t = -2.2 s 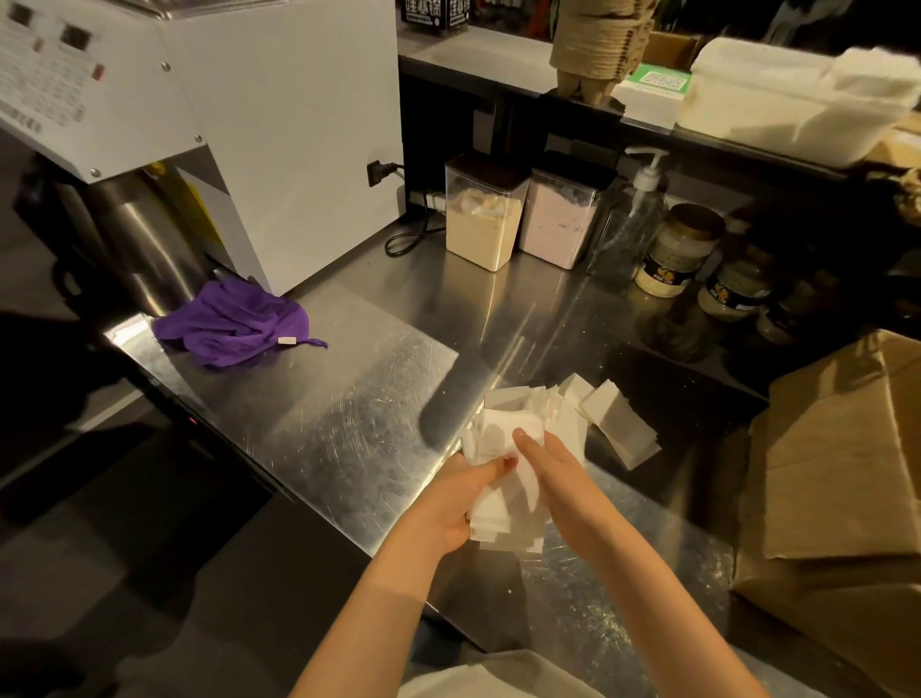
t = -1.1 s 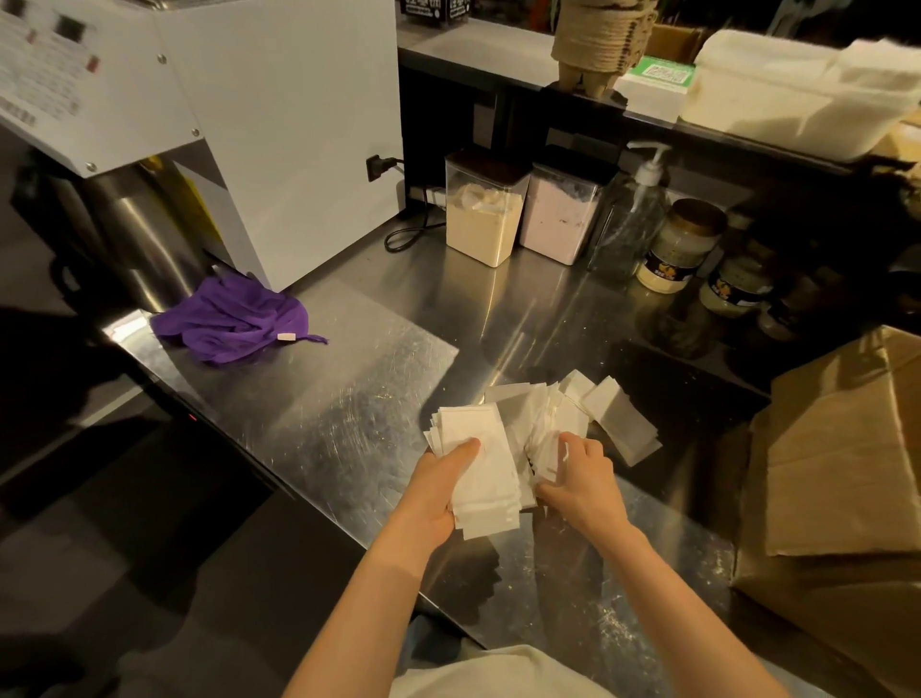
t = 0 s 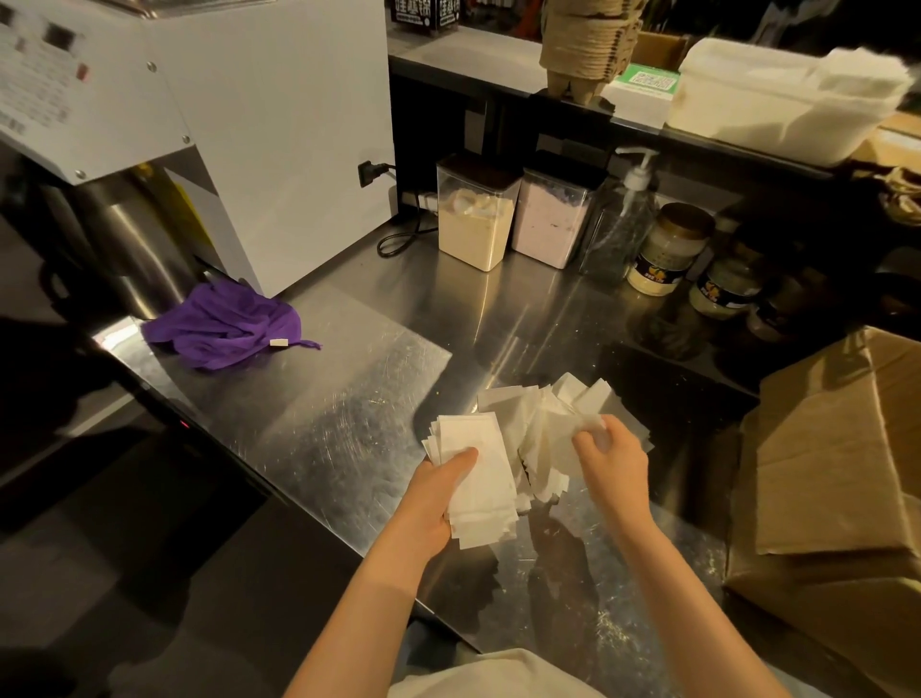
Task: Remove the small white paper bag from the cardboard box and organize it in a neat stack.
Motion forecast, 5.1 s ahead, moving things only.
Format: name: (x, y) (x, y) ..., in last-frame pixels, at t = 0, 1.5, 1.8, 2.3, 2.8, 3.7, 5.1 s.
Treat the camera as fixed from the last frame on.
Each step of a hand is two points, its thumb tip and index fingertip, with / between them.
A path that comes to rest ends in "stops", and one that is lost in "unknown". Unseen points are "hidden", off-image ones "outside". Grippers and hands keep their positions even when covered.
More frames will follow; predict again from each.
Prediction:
stack of white paper bags: (475, 478) (462, 456) (474, 478) (477, 523) (481, 533) (476, 525) (479, 523)
left hand: (479, 451)/(471, 450) (458, 450)/(463, 434) (463, 481)/(466, 450) (467, 540)/(459, 494) (465, 553)/(465, 509) (466, 557)/(470, 476) (457, 539)/(465, 503)
right hand: (579, 430)/(574, 430) (473, 491)/(487, 459) (481, 506)/(502, 462) (486, 552)/(496, 492) (493, 559)/(511, 480) (473, 557)/(493, 487) (489, 550)/(492, 500)

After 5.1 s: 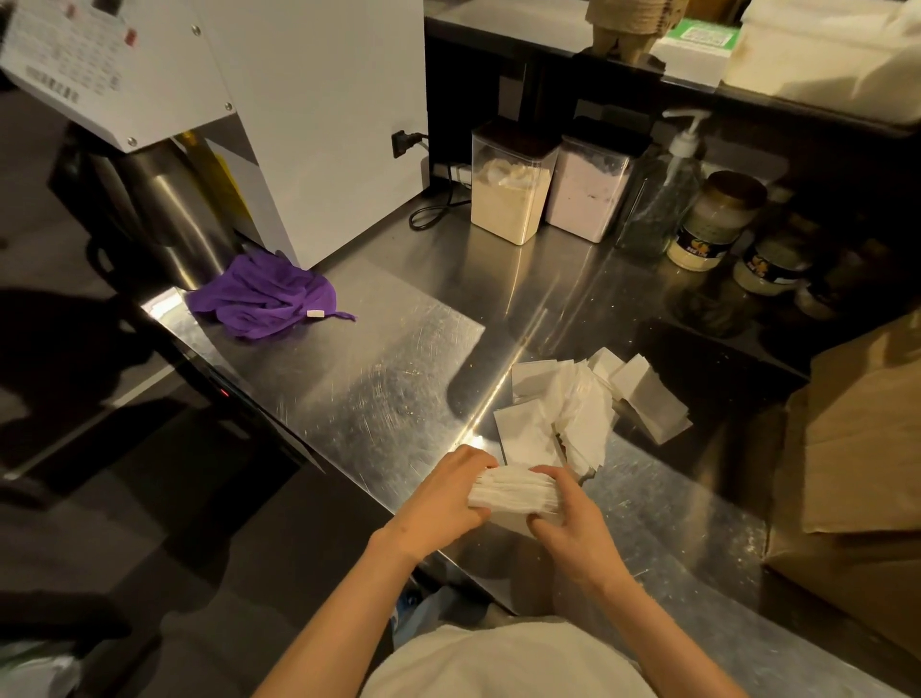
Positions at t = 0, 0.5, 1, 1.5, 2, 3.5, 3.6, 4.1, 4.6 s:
stack of white paper bags: (514, 492) (522, 480) (569, 404) (634, 297) (791, 107) (830, 45) (841, 41) (849, 26) (867, 7)
left hand: (492, 507)/(500, 473) (519, 465)/(516, 414) (568, 371)/(566, 367) (639, 272)/(633, 264) (819, 60)/(826, 59) (855, 32)/(839, 19) (855, 31)/(839, 19) (857, 15)/(846, 6) outside
right hand: (524, 518)/(527, 470) (523, 511)/(532, 472) (566, 380)/(564, 369) (651, 275)/(638, 268) (840, 49)/(823, 59) (857, 21)/(862, 14) (857, 22)/(865, 17) outside outside

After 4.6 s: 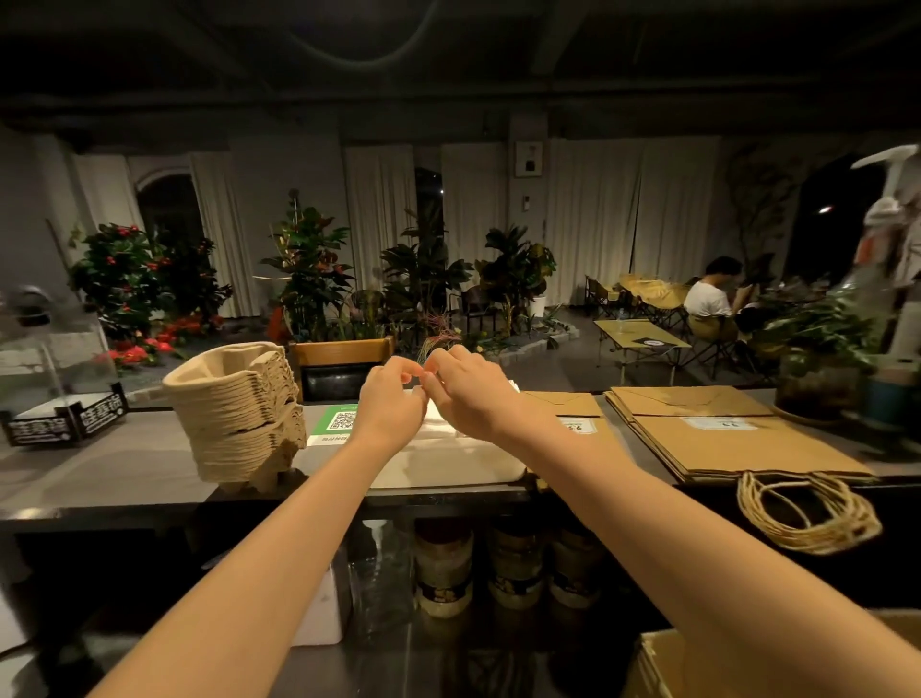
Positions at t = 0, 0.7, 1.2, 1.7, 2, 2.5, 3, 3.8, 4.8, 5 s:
left hand: (422, 381)/(421, 368) outside outside outside outside outside outside outside unknown
right hand: (421, 369)/(427, 370) outside outside outside outside outside outside outside unknown

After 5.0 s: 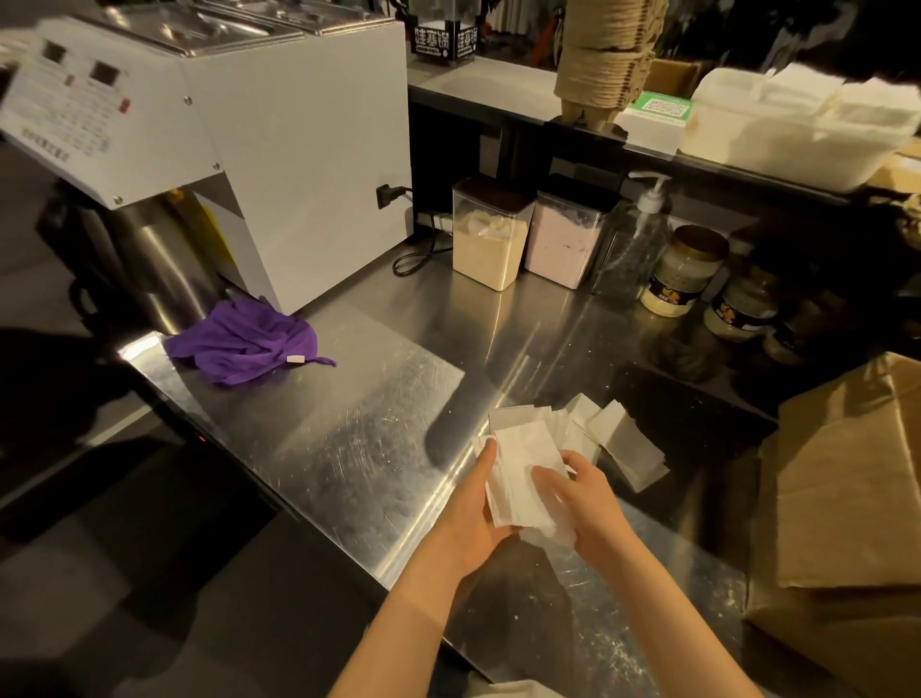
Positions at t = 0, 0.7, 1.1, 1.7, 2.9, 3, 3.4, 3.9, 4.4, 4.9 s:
stack of white paper bags: (525, 475) (487, 466) (480, 463) (482, 456) (508, 448) (510, 443) (516, 432) (527, 428) (534, 451) (548, 453)
left hand: (500, 444)/(522, 458) (477, 460)/(488, 455) (482, 453)/(483, 450) (484, 455)/(478, 444) (488, 437)/(505, 430) (486, 438)/(505, 431) (479, 438)/(504, 431) (474, 450)/(494, 446) (503, 442)/(524, 445) (551, 471)/(550, 461)
right hand: (532, 463)/(537, 452) (517, 466)/(519, 465) (508, 476)/(504, 489) (518, 470)/(510, 478) (511, 440)/(519, 438) (514, 433)/(520, 430) (538, 399)/(523, 394) (557, 381)/(548, 367) (547, 382)/(546, 370) (555, 390)/(554, 380)

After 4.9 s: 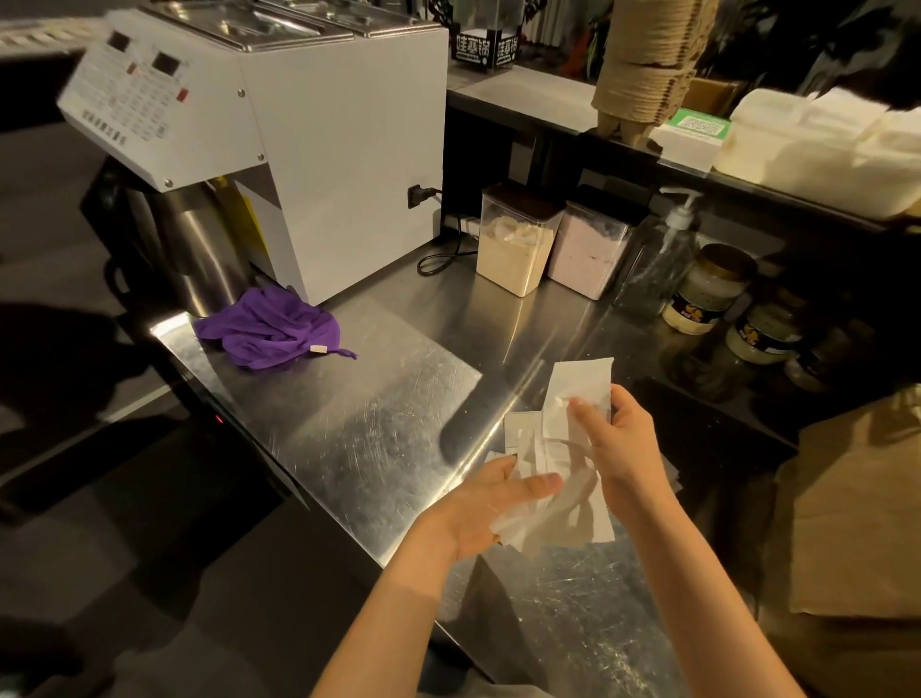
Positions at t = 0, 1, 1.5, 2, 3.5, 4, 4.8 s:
stack of white paper bags: (564, 458) (565, 417) (562, 449) (567, 452) (514, 462) (515, 442) (527, 467)
left hand: (568, 475)/(566, 467) (507, 418)/(522, 425) (546, 462)/(558, 451) (547, 467)/(558, 456) (486, 420)/(504, 421) (460, 416)/(481, 416) (492, 407)/(530, 418)
right hand: (576, 396)/(575, 386) (589, 378)/(582, 366) (593, 381)/(579, 380) (622, 375)/(603, 375) (528, 425)/(546, 399) (547, 421)/(542, 410) (531, 422)/(532, 407)

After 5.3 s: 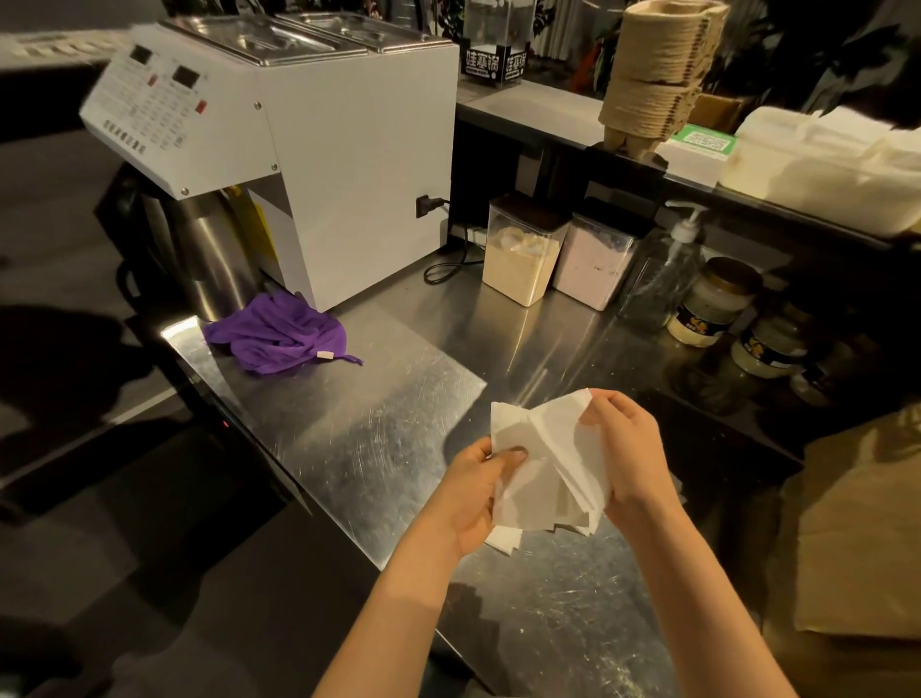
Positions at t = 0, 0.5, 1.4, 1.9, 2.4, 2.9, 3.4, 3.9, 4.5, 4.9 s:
stack of white paper bags: (544, 463) (532, 463) (422, 459) (439, 470) (453, 474) (472, 480) (481, 484) stops
bunch of white paper bags: (504, 540) (504, 540) (504, 540) (496, 513) (550, 473) (604, 474) (596, 464) (606, 469) (579, 477) (575, 470)
left hand: (525, 456)/(531, 441) (515, 445)/(525, 432) (413, 440)/(409, 433) (430, 449)/(432, 450) (445, 452)/(447, 450) (463, 460)/(464, 456) (472, 464)/(474, 457) stops
right hand: (579, 405)/(568, 400) (548, 427)/(560, 418) (516, 487)/(525, 468) (501, 508)/(519, 487) (545, 494)/(560, 486) (604, 478)/(617, 487) (593, 475)/(586, 472) (604, 476)/(601, 469) (572, 483)/(606, 483) (580, 469)/(596, 470)

